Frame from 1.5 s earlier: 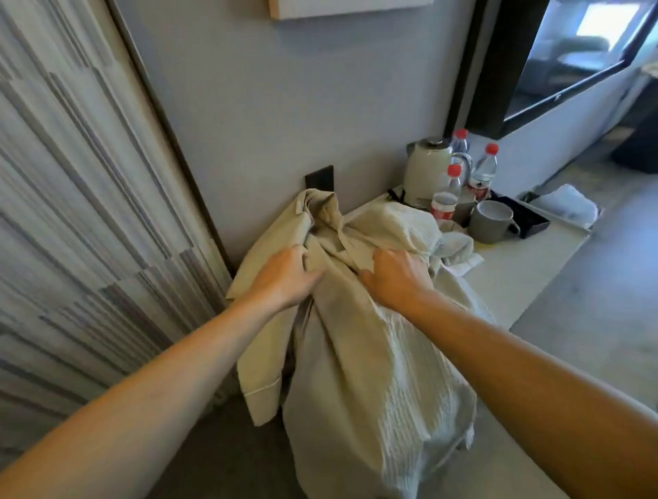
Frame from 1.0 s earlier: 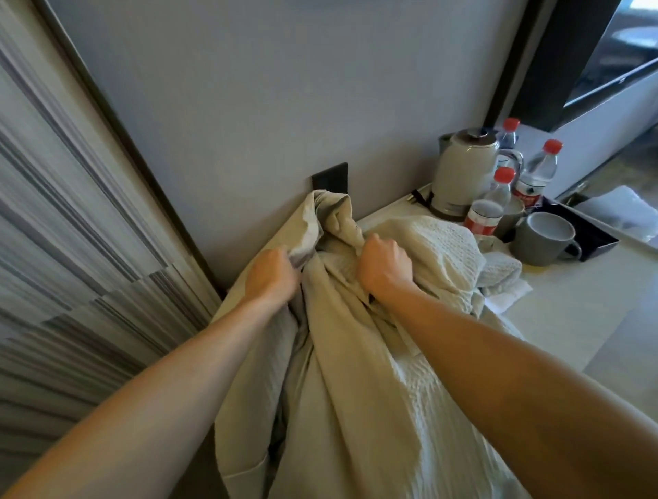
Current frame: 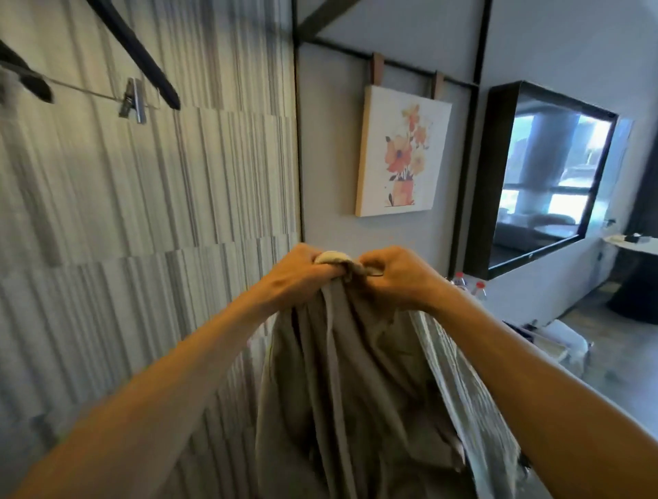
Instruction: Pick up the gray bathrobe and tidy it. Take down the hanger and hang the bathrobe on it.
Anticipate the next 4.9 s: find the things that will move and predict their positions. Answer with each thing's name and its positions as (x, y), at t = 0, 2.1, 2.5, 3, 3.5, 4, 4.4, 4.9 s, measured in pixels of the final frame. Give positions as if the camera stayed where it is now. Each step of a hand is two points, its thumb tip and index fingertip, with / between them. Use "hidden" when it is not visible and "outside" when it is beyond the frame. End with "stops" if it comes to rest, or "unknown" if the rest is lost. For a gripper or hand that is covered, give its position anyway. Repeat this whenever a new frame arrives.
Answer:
gray bathrobe: (375, 396) outside outside outside outside outside outside outside
dark wooden hanger with metal clips: (21, 70) outside outside (193, 458) (256, 471) (252, 454) (210, 474) (192, 482)
left hand: (343, 267)/(336, 285) outside outside (74, 483)/(65, 498) outside outside (184, 464)/(189, 455) (203, 498)/(177, 491)
right hand: (355, 276)/(355, 281) outside outside (161, 485)/(171, 462) outside (231, 473)/(228, 476) outside (201, 480)/outside

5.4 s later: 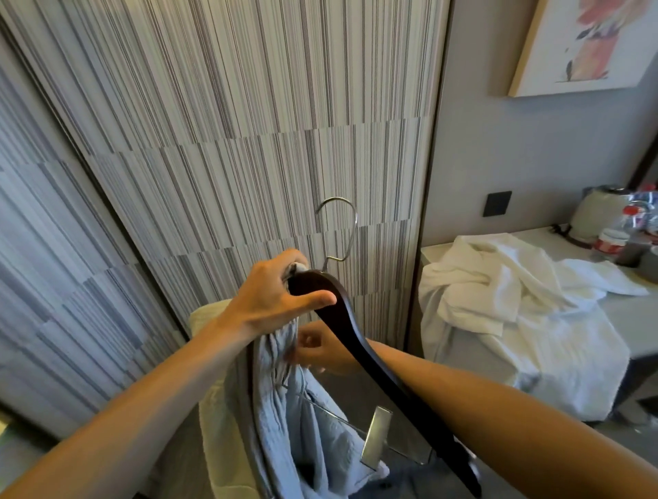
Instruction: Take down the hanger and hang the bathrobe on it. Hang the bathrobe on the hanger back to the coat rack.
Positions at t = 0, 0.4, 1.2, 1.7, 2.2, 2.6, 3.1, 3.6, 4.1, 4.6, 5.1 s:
gray bathrobe: (283, 412) (274, 409) (303, 392) (342, 346) (360, 307) (379, 283) (387, 266) (324, 265) (172, 161) (124, 33) (166, 52)
dark wooden hanger with metal clips: (324, 293) (291, 278) (265, 278) (314, 217) (355, 152) (356, 128) (365, 121) (252, 137) outside outside outside
left hand: (331, 293)/(307, 281) (294, 265)/(290, 261) (272, 274)/(255, 269) (323, 207)/(305, 207) (292, 218)/(297, 182) (253, 175)/(248, 168) (349, 150)/(328, 166) (241, 179)/(244, 179) outside outside outside
right hand: (286, 352)/(301, 355) (301, 322)/(304, 311) (408, 242)/(400, 254) (352, 240)/(352, 211) (386, 186)/(390, 185) (387, 160)/(393, 160) (396, 153)/(410, 157) (307, 188)/(303, 187) outside outside outside

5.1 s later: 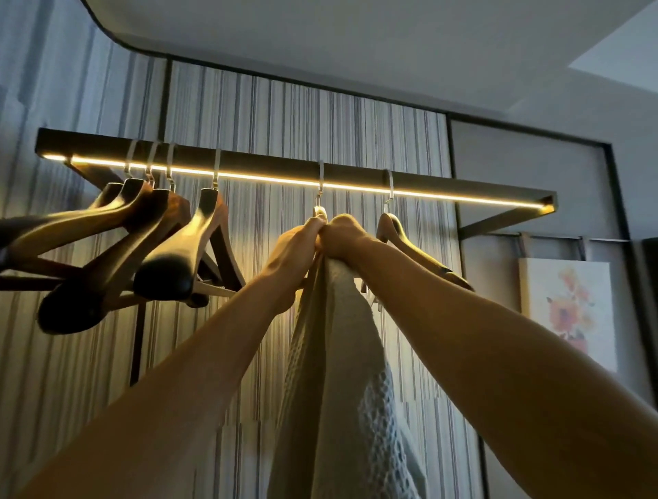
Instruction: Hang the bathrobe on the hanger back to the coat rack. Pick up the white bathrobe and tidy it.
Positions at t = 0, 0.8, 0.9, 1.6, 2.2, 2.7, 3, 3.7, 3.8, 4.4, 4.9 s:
gray bathrobe: (339, 391) (443, 437) stops
left hand: (325, 215)/(332, 230) outside outside outside outside outside outside outside outside outside (560, 452)/(533, 449)
right hand: (318, 234)/(320, 237) outside outside outside outside outside outside outside outside outside (567, 447)/(583, 464)

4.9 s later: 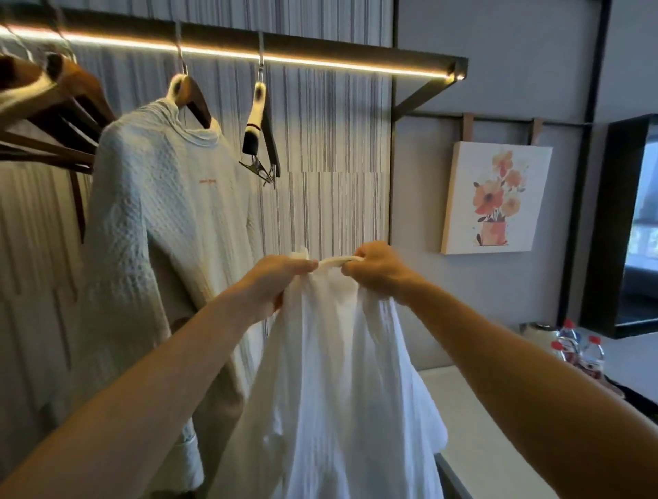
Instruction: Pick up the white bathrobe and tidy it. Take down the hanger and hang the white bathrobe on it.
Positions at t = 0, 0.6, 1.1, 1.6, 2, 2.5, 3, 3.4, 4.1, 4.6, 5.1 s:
white bathrobe: (334, 391) (248, 316) (188, 299) (240, 335) (288, 436) outside outside outside outside outside outside
dark wooden hanger with metal clips: (259, 121) (259, 121) (258, 111) (287, 153) (345, 318) (382, 388) (375, 388) (390, 378) (395, 366) (390, 371) (359, 384)
left hand: (318, 266)/(317, 269) (249, 197)/(244, 196) (225, 212)/(216, 203) (259, 264)/(255, 254) (291, 337)/(288, 331) (279, 371)/(272, 381) (339, 382)/(343, 383) (316, 367)/(322, 368) (270, 356)/(263, 366) (277, 369)/(278, 378) (339, 363)/(335, 369)
right hand: (343, 269)/(351, 279) (268, 125)/(277, 137) (253, 118)/(257, 131) (296, 216)/(303, 211) (334, 332)/(340, 333) (374, 383)/(373, 393) (369, 377)/(364, 393) (388, 362)/(377, 378) (392, 348)/(380, 363) (389, 355)/(376, 371) (350, 371)/(347, 394)

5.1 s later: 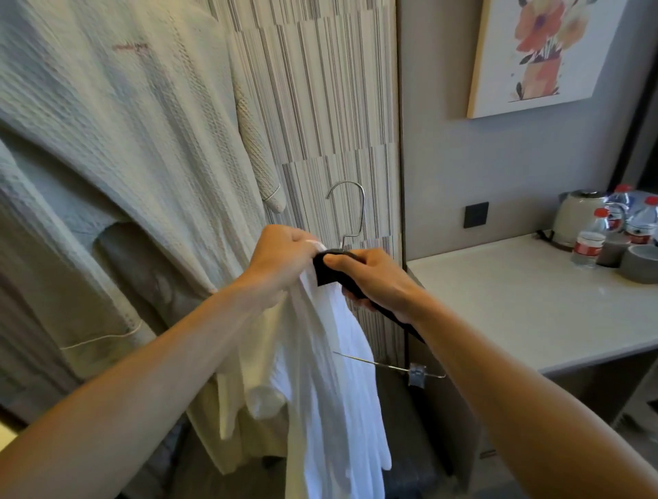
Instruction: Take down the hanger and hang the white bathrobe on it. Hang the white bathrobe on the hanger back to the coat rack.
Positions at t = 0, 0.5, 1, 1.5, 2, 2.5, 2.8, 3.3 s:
white bathrobe: (314, 381) (302, 383) (296, 377) (311, 365) (340, 318) (391, 238) (370, 183) (275, 47)
dark wooden hanger with metal clips: (341, 268) (338, 281) (298, 270) (267, 263) (300, 203) (340, 85) (286, 29) outside
left hand: (320, 249)/(318, 256) (343, 269)/(316, 262) (301, 257)/(276, 247) (267, 251)/(235, 255) (297, 192)/(277, 204) (307, 147)/(285, 152) (275, 94)/(263, 106) outside
right hand: (329, 255)/(331, 279) (333, 295)/(327, 313) (379, 339)/(384, 350) (386, 248)/(387, 263) (348, 213)/(356, 204) (388, 144)/(408, 152) (348, 52)/(348, 73) outside

